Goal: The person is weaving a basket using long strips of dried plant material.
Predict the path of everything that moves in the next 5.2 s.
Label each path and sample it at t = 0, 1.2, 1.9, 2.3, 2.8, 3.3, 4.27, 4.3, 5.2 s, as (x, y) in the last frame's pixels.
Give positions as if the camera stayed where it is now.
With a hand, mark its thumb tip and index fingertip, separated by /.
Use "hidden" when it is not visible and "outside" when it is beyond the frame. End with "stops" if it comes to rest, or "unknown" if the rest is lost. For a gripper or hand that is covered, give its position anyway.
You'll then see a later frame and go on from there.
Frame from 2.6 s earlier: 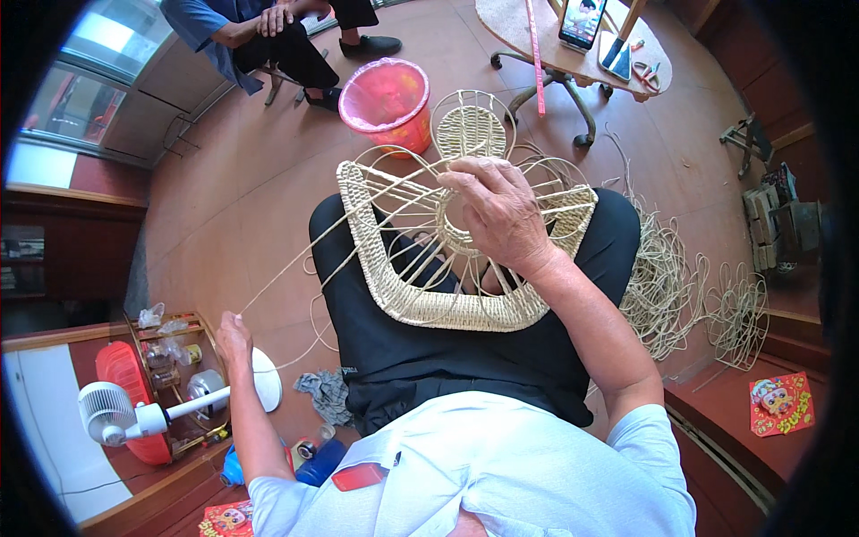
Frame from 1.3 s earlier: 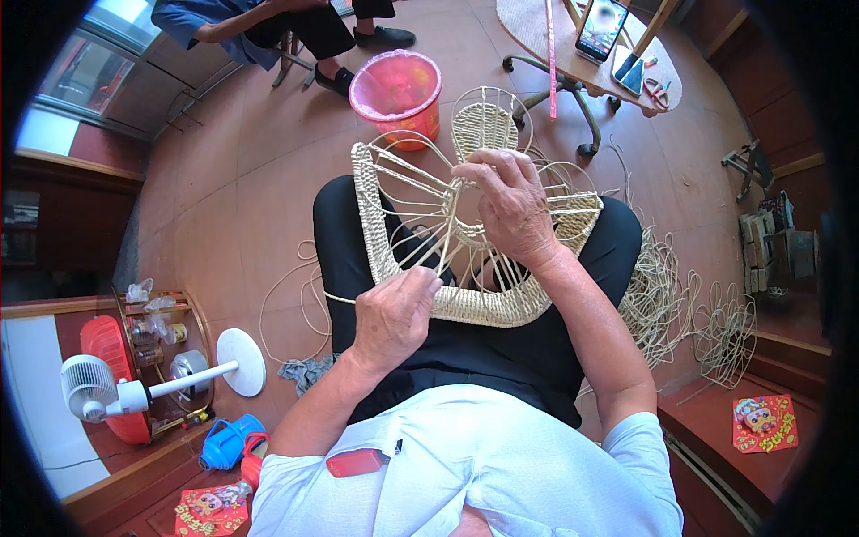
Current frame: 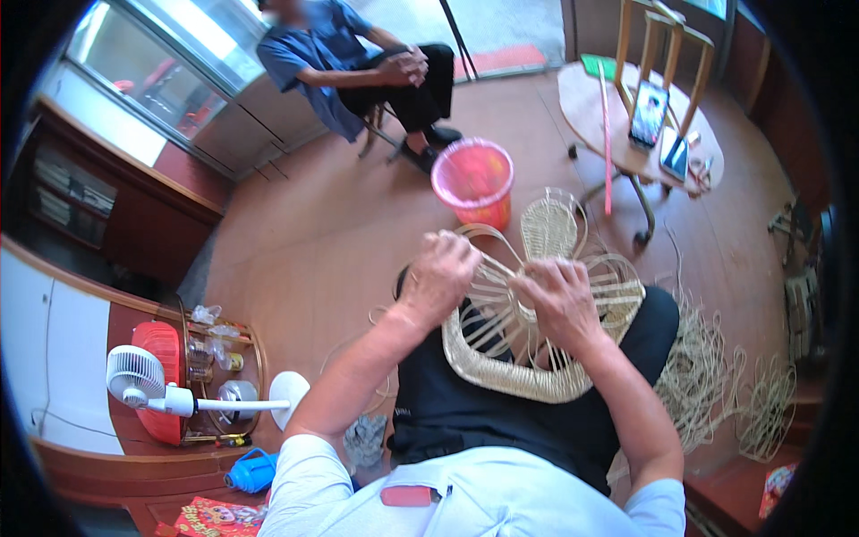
long weaving strand: (481, 231) (402, 267) (401, 263) (417, 250) (444, 366) (396, 294) (342, 351) (349, 347) (333, 348)
left hand: (467, 267)/(469, 259) (439, 331)/(445, 319) (464, 331)/(457, 328) (533, 374)/(532, 373) (488, 391)/(497, 375) (468, 363)/(477, 350) (485, 362)/(487, 359) (483, 362)/(485, 360) (568, 385)/(568, 381)
right hand: (535, 298)/(514, 279) (505, 304)/(518, 274) (508, 301)/(520, 274) (521, 296)/(518, 274) (515, 322)/(506, 264) (518, 317)/(507, 262) (515, 321)/(503, 264) (509, 320)/(497, 264) (514, 332)/(504, 296)

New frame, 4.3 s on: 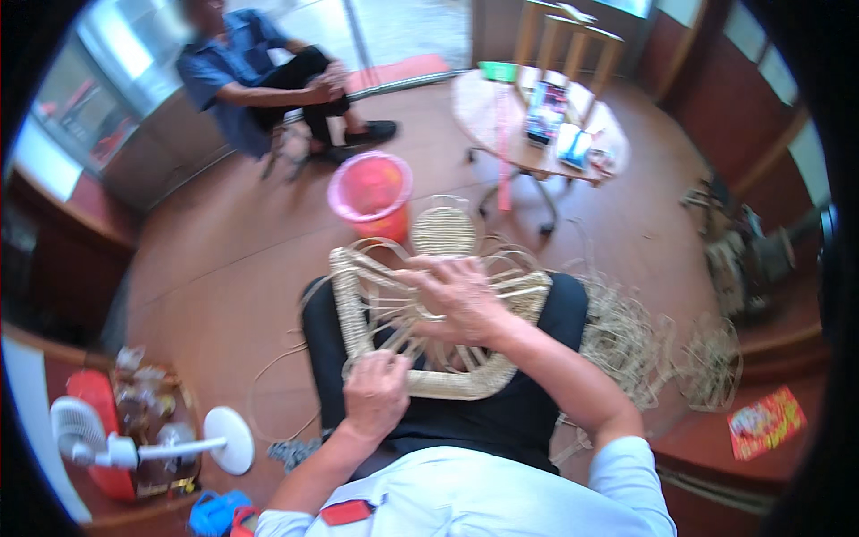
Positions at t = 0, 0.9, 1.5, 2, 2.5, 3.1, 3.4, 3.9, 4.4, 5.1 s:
partly woven basket frame: (436, 309) (444, 305) (447, 223) (461, 285) (456, 283) (444, 275) (449, 277) (442, 286) (441, 277) (448, 278)
long weaving strand: (268, 368) (254, 371) (359, 296) (297, 324) (334, 314) (274, 340) (338, 314) (339, 296) (243, 365) (337, 366)
left hand: (402, 369)/(403, 366) (492, 381)/(491, 377) (394, 334)/(389, 316) (221, 369)/(225, 365) (302, 335)/(292, 315) (207, 400)/(204, 407) (284, 331)/(283, 319) (305, 323)/(306, 320) (187, 423)/(183, 425) (419, 344)/(420, 337)
right hand: (422, 325)/(403, 271) (429, 336)/(414, 302) (420, 220)/(455, 153) (444, 255)/(492, 204) (428, 267)/(482, 213) (416, 269)/(462, 214) (425, 274)/(468, 220) (421, 278)/(459, 230) (415, 276)/(445, 227) (456, 268)/(458, 234)

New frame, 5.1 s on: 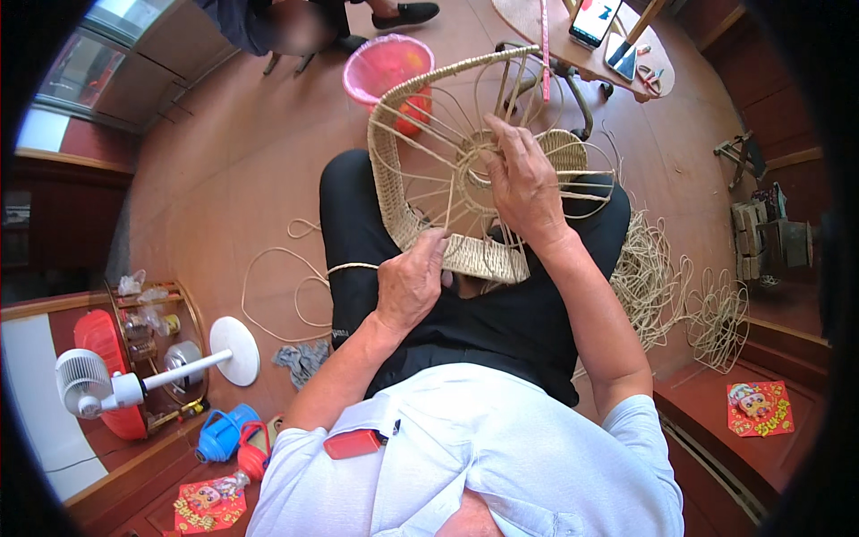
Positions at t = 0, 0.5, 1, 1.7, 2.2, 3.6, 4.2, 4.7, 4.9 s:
partly woven basket frame: (476, 168) (479, 174) (480, 174) (479, 165) (471, 155) (472, 169) (467, 188) (468, 200) (466, 204)
long weaving strand: (346, 266) (354, 281) (348, 284) (265, 252) (239, 279) (326, 143) (261, 260) stops
left hand: (440, 241)/(441, 233) (446, 254)/(451, 244) (431, 246)/(436, 236) (414, 207)/(409, 203) (388, 123)/(386, 116) (366, 167)/(371, 153) (368, 153)/(377, 112) (368, 160)/(371, 117) (374, 159)/(383, 119)
right hand: (485, 158)/(490, 120) (498, 185)/(496, 137) (460, 185)/(462, 115) (463, 178)/(470, 112) (493, 139)/(503, 95) (492, 163)/(510, 141) (490, 194)/(506, 177) (489, 207)/(509, 182) (485, 221)/(507, 193)

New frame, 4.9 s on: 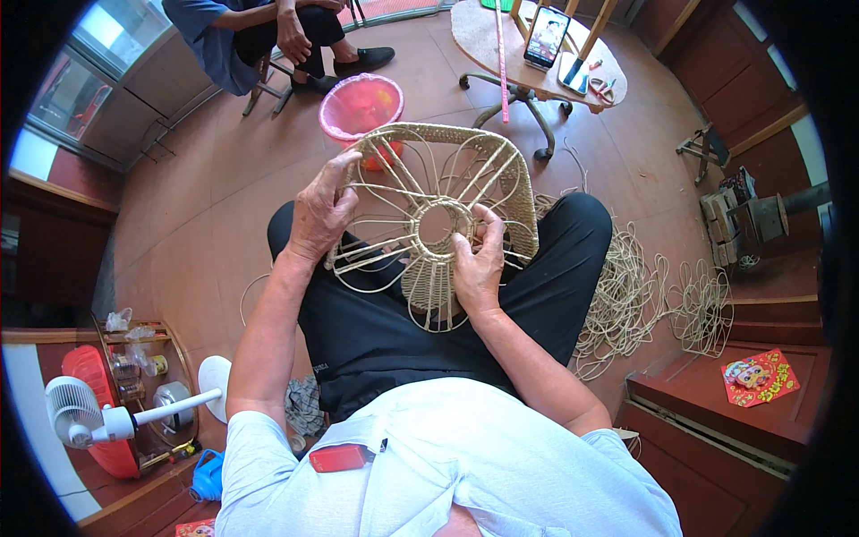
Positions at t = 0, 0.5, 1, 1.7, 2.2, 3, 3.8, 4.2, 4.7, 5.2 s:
long weaving strand: (247, 289) (243, 280) (468, 102) (399, 229) (326, 149) (338, 111) (380, 151) (389, 242) (294, 221) (271, 182)
left hand: (349, 187)/(355, 149) (352, 205)/(359, 182) (350, 209)/(356, 194) (378, 245)/(375, 235) (290, 124)/(290, 119) (397, 175)/(387, 163) (423, 190)/(417, 169) (385, 252)/(381, 237) (245, 194)/(245, 182) (328, 190)/(334, 162)
right hand: (455, 238)/(474, 210) (446, 155)/(453, 124) (530, 50)/(523, 62) (447, 199)/(435, 180) (433, 227)/(423, 188) (432, 221)/(421, 192) (443, 216)/(431, 194) (434, 209)/(425, 183) (409, 214)/(419, 188) (411, 204)/(422, 184)

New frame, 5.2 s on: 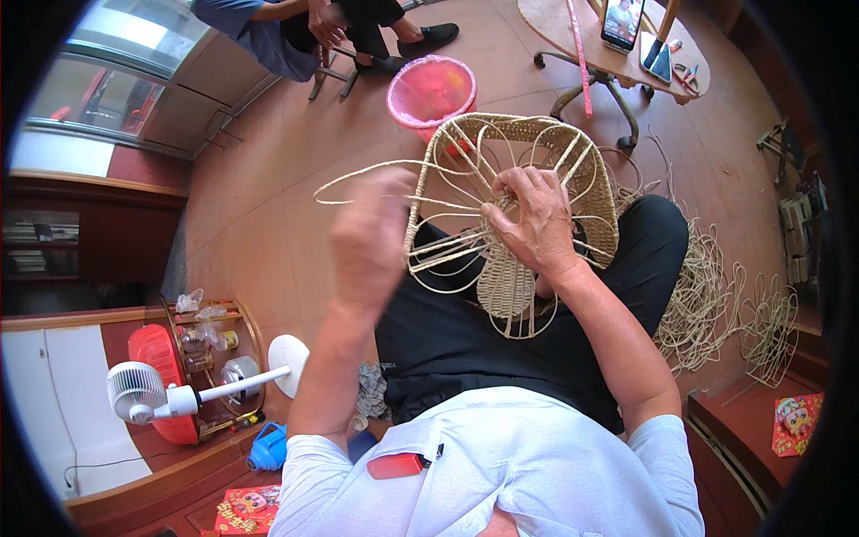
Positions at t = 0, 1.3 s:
long weaving strand: (342, 177) (446, 278)
left hand: (398, 198)/(403, 169) (492, 328)/(498, 316)
right hand: (490, 208)/(502, 186) (502, 234)/(501, 185)

